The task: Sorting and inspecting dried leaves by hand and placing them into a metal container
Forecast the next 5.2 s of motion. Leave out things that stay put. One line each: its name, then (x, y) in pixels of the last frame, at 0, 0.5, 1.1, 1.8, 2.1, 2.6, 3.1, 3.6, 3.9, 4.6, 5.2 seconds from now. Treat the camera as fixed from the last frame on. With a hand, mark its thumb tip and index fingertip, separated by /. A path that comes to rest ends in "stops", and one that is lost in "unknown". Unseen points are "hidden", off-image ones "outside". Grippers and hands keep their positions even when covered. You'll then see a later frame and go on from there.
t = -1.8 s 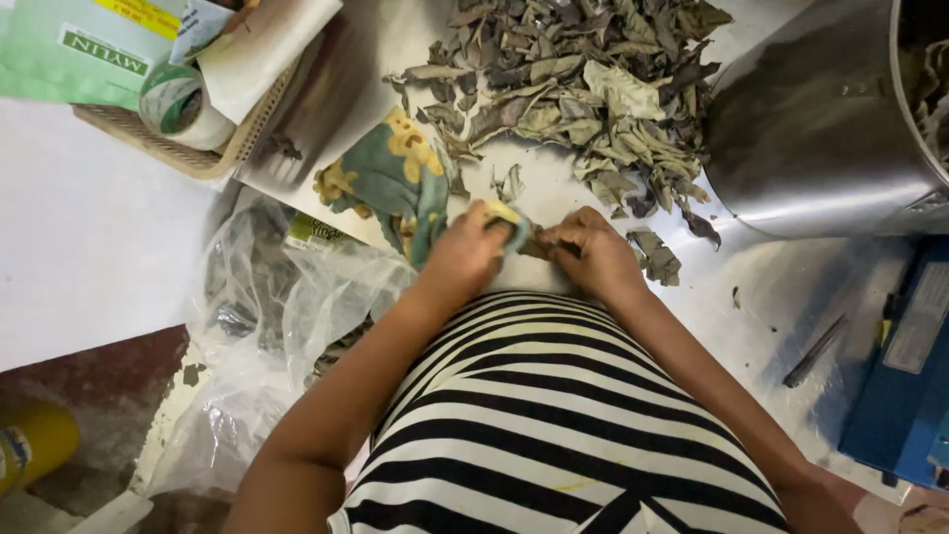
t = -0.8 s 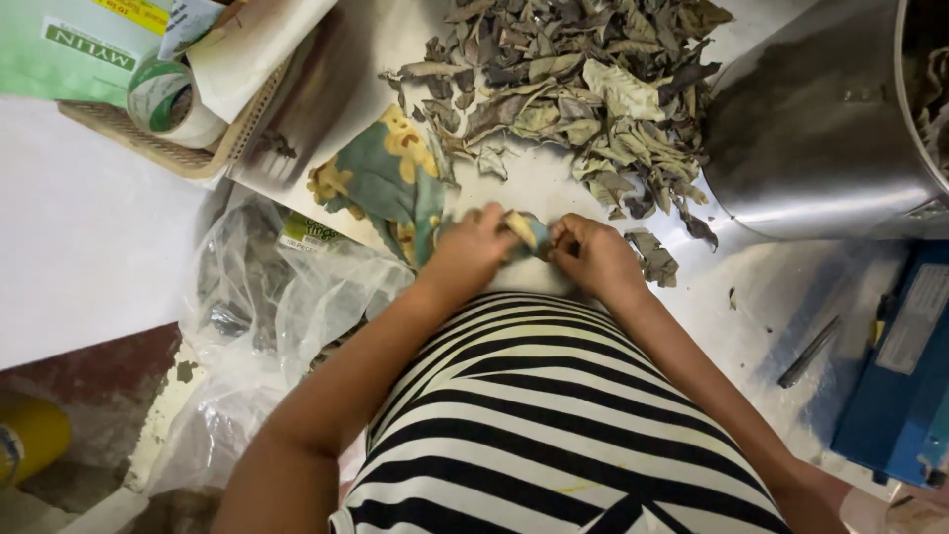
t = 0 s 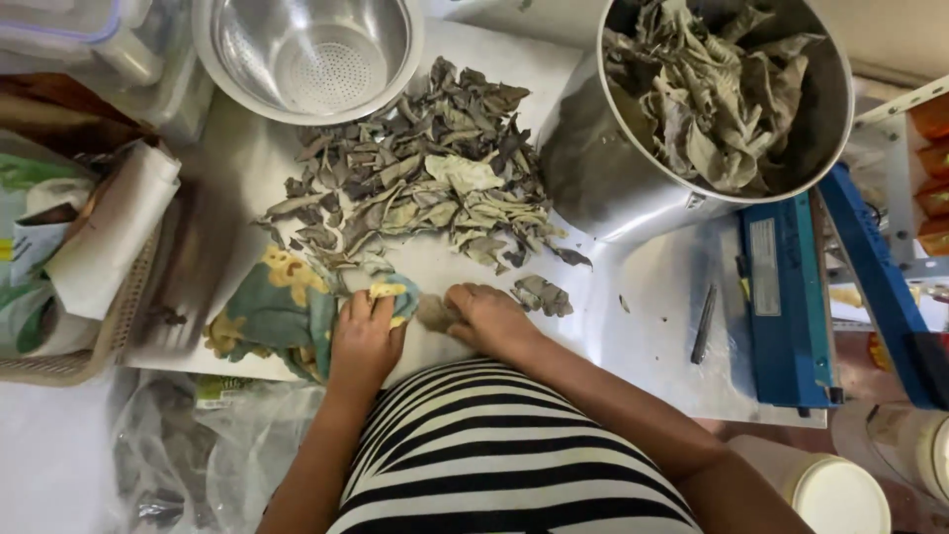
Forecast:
green cloth with yellow pattern: (294, 311) (256, 343) (272, 334) (274, 335) (267, 334) (279, 330) (271, 338) (276, 327) stops
long gray-green dried leaf: hidden hidden hidden (333, 242) (378, 260) (433, 319) (407, 312) (424, 292) (425, 316) (409, 302) (418, 311)
left hand: (402, 320)/(389, 297) (373, 349)/(362, 334) (379, 345)/(374, 332) (384, 344)/(378, 327) (386, 346)/(381, 329) (394, 329)/(393, 320) (432, 331)/(419, 321) (366, 315)/(349, 288) (406, 340)/(410, 324) (419, 338)/(430, 333) (410, 339)/(406, 330)
right hand: (448, 332)/(451, 306) (611, 230)/(613, 212) (556, 212)/(545, 206) (355, 229)/(362, 229) (422, 261)/(413, 261) (451, 316)/(448, 307) (442, 325)/(439, 312) (457, 305)/(446, 301) (435, 334)/(430, 330) (447, 327)/(436, 309) (448, 335)/(434, 311)

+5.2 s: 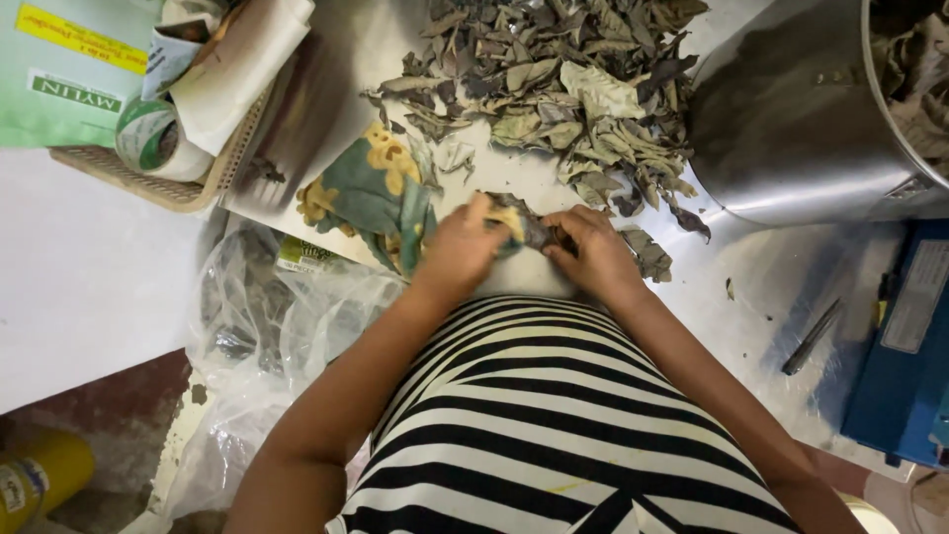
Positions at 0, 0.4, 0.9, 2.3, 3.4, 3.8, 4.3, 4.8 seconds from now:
green cloth with yellow pattern: (383, 193) (384, 197) (382, 194) (381, 196) (375, 200) (373, 199) (359, 191) (361, 193)
long gray-green dried leaf: (526, 223) (540, 234) (532, 229) (504, 227) (506, 228) (506, 226) (489, 221) (491, 223)
left hand: (508, 249)/(506, 239) (520, 243)/(518, 241) (512, 244)/(516, 237) (467, 246)/(472, 237) (475, 237)/(484, 234) (474, 237)/(483, 227) (437, 239)/(449, 213) (440, 246)/(454, 232)
right hand: (550, 257)/(543, 228) (553, 263)/(547, 223) (547, 263)/(545, 223) (516, 262)/(501, 247) (519, 256)/(499, 244) (522, 258)/(501, 242) (522, 266)/(492, 239) (519, 259)/(495, 248)

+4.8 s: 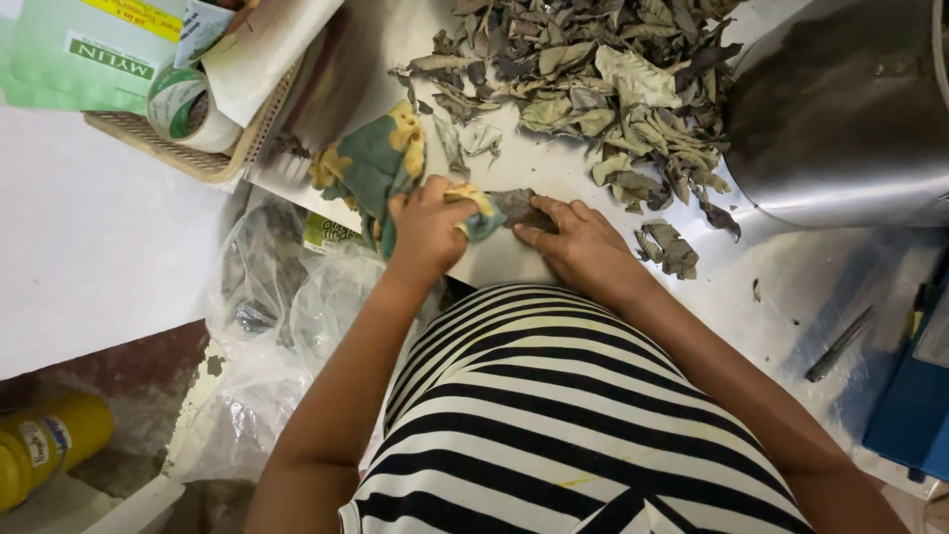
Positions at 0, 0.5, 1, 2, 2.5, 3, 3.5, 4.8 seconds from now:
long gray-green dried leaf: (515, 208) (522, 208) (521, 213) (528, 226) (556, 220) hidden hidden hidden
curled pale green dried leaf: hidden hidden hidden hidden hidden (649, 131) (644, 144) (556, 222)
left hand: (461, 229)/(476, 216) (478, 228)/(489, 220) (457, 201)/(466, 177) (477, 204)/(475, 188) (485, 206)/(491, 185) (474, 207)/(482, 195) (475, 208)/(485, 194) (532, 229)/(526, 222)
right hand: (542, 246)/(518, 233) (541, 249)/(520, 238) (547, 234)/(530, 211) (551, 233)/(560, 205) (588, 240)/(585, 203) outside (653, 180)/(658, 177) (563, 219)/(567, 229)

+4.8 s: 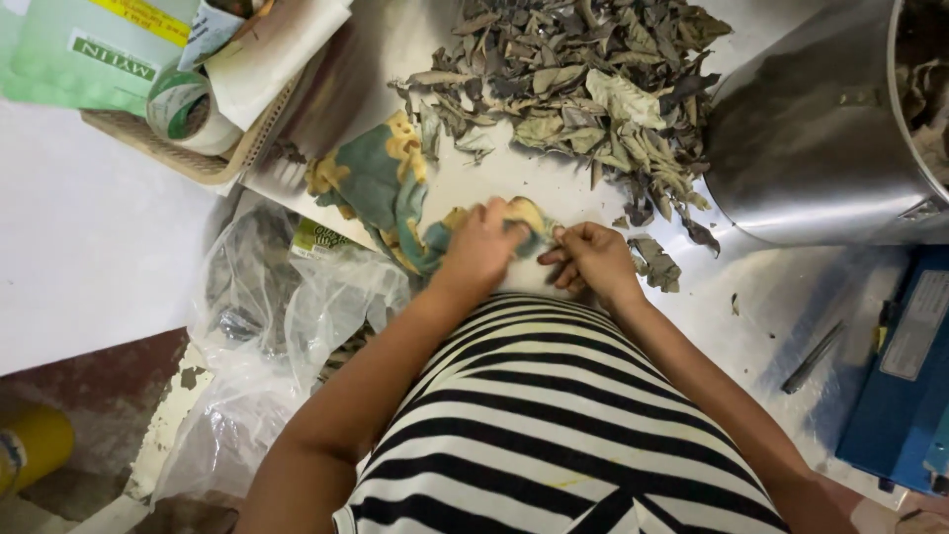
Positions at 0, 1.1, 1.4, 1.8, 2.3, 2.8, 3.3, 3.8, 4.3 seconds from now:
curled pale green dried leaf: (549, 233) (538, 217) (537, 195) (548, 204) (528, 235) (520, 206) (516, 201) (522, 207) (526, 210)
left hand: (526, 239)/(519, 233) (450, 208)/(459, 183) (532, 226)/(525, 211) (522, 258)/(536, 252) (480, 221)/(499, 206) (516, 254)/(526, 236) (518, 231)/(501, 217) (468, 214)/(469, 209) (516, 224)/(506, 217)
right hand: (556, 230)/(559, 240) (565, 231)/(562, 239) (550, 225)/(550, 217) (560, 244)/(555, 230) (541, 253)/(529, 237) (541, 257)/(542, 252) (540, 248)/(548, 255) (540, 243)/(530, 238) (544, 248)/(544, 252)

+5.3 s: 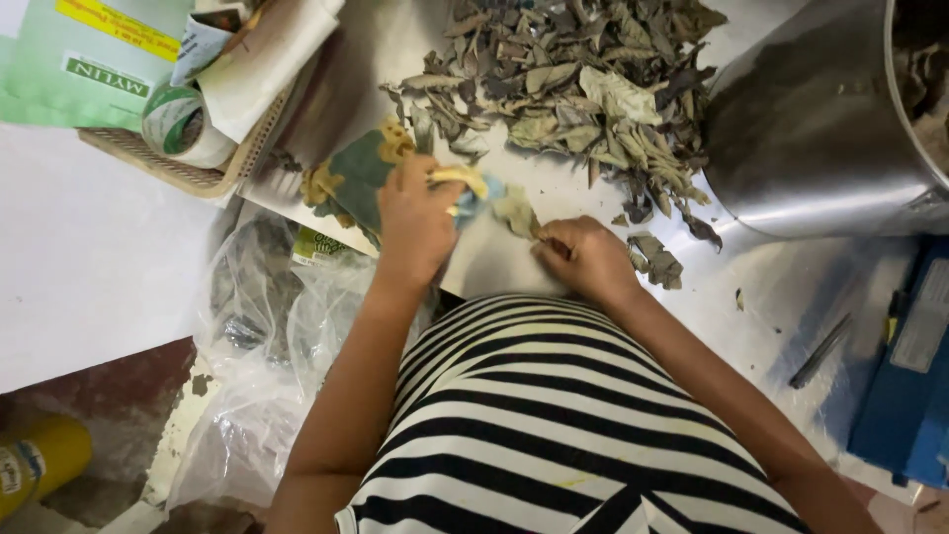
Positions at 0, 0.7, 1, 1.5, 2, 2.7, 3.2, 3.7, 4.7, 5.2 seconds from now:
green cloth with yellow pattern: (371, 178) (387, 190) (386, 189) (385, 188) (386, 188) (388, 189) (385, 189) (384, 188) (430, 219) (430, 219)
curled pale green dried leaf: (516, 212) (519, 234) (508, 228) (504, 229) (515, 209) hidden hidden (527, 237) (611, 250) outside
left hand: (448, 200)/(461, 191) (522, 230)/(502, 194) (505, 229)/(483, 196) (494, 221)/(476, 181) (510, 253)/(512, 224) (500, 249)/(507, 234) (501, 252)/(506, 232) (484, 238)/(494, 204) (475, 363)/(497, 347) (469, 396)/(477, 391)
right hand: (540, 255)/(538, 242) (529, 251)/(527, 230) (530, 255)/(525, 236) (516, 263)/(506, 238) (523, 257)/(527, 242) (534, 258)/(535, 247) (538, 259)/(530, 238) (536, 258)/(521, 235) (619, 269)/(609, 260) outside

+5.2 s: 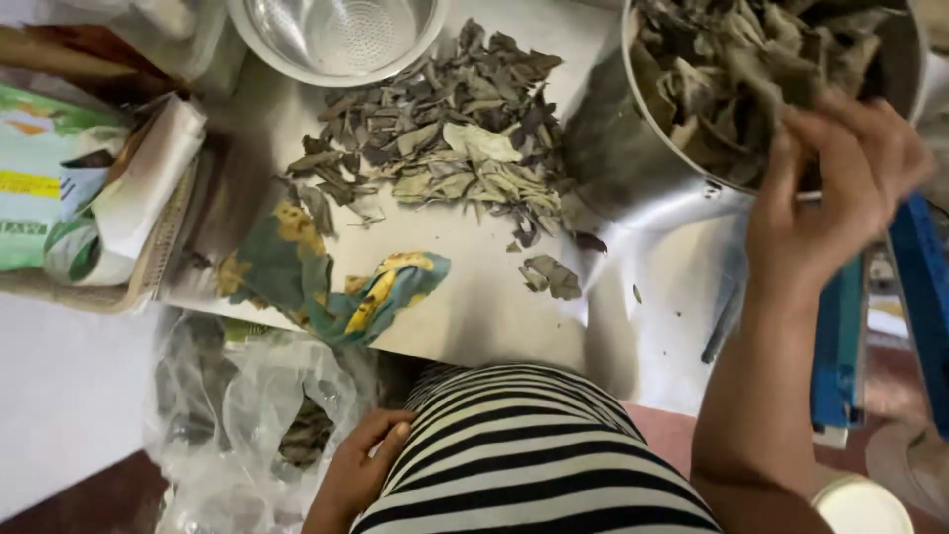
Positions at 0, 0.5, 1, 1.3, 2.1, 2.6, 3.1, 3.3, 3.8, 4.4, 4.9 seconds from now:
green cloth with yellow pattern: (319, 282) (319, 282) (319, 282) (338, 256) (332, 263) (325, 262) (336, 266) (339, 264) (325, 255) stops
flat olive-green dried leaf: hidden hidden hidden (551, 147) (470, 281) (475, 268) (472, 258) (470, 259) (487, 270) (473, 278) (471, 292)
left hand: (403, 427)/(416, 420) (468, 388)/(475, 366) (471, 311)/(473, 303) (469, 277)/(446, 247) (385, 297)/(383, 283) (393, 261)/(395, 250) (467, 268)/(471, 253) (487, 290)/(491, 279) (417, 251)/(427, 224) (377, 271)/(375, 255) (399, 282)/(401, 265)
right hand: (790, 122)/(786, 120) (581, 241)/(574, 239) (553, 135)/(561, 103) (548, 137)/(551, 131) (494, 311)/(489, 300) (489, 327)/(480, 297) (497, 308)/(483, 287) (496, 307)/(491, 289) (500, 306)/(493, 288) (493, 272)/(479, 270) (494, 319)/(485, 291)

